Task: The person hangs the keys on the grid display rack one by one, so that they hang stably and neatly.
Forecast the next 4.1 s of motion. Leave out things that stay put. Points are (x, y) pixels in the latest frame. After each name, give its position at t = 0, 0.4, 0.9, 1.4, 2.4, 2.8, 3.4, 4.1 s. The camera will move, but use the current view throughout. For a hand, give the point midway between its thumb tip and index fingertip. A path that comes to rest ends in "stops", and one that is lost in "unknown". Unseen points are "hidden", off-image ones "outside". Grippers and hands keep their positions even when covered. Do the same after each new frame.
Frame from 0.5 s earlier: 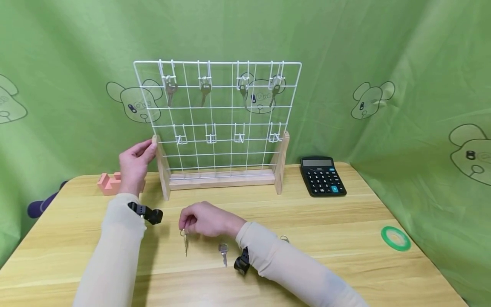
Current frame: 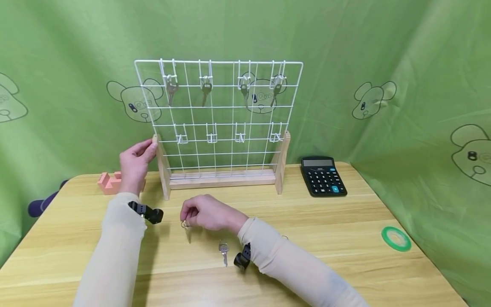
silver key with ring: (187, 230) (190, 225) (189, 212) (188, 195) (183, 177) (182, 172) (180, 157) (180, 152)
right hand: (199, 221) (200, 217) (200, 204) (200, 188) (195, 166) (195, 162) (193, 148) (193, 145)

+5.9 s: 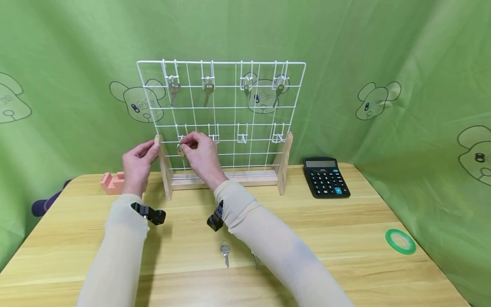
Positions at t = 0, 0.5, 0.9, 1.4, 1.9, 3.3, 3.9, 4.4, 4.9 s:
right hand: (194, 146) (195, 146) (197, 146) (200, 156) (207, 175) (236, 224) (239, 238) stops

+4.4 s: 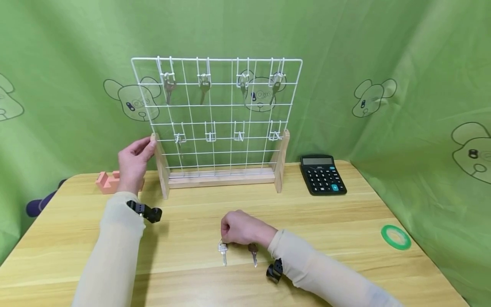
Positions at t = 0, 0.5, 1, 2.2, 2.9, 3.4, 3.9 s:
silver key with ring: (223, 252) (224, 252) (223, 248) (220, 233) (218, 216) (217, 205) (215, 198)
right hand: (237, 238) (238, 238) (233, 235) (231, 223) (230, 205) (229, 197) (227, 188)

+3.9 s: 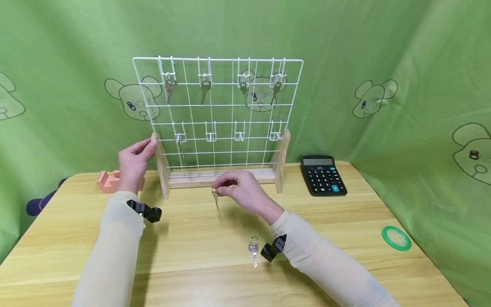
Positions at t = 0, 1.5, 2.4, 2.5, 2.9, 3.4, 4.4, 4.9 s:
silver key with ring: (216, 198) (213, 169) (212, 150) stops
right hand: (227, 188) (225, 158) (224, 142) (224, 142) (224, 141) (227, 144) (243, 181) (254, 204)

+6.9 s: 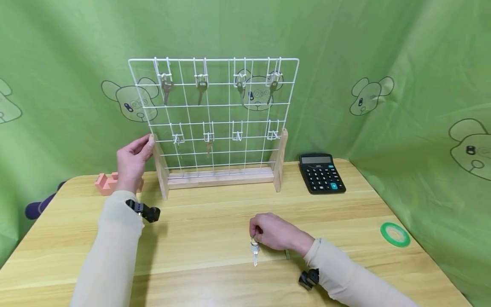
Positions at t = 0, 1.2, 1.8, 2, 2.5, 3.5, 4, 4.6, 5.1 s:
silver key with ring: (255, 251) (252, 242) (249, 230) (249, 224) (246, 216) (243, 200) (242, 192) (241, 183) (240, 173)
right hand: (267, 235) (263, 229) (263, 220) (262, 216) (259, 207) (258, 192) (256, 183) (255, 173) (254, 163)

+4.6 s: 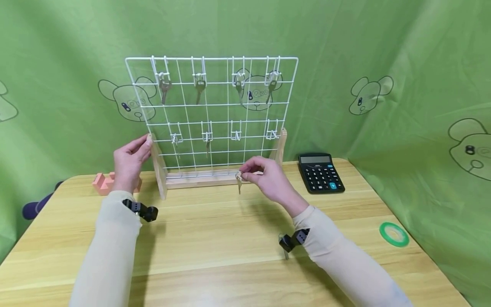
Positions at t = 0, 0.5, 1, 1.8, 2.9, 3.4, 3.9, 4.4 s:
silver key with ring: (239, 182) (238, 173) (240, 161) (241, 152) (237, 146) stops
right hand: (254, 173) (253, 163) (255, 152) (255, 144) (256, 144) (261, 152) (267, 164) (276, 180)

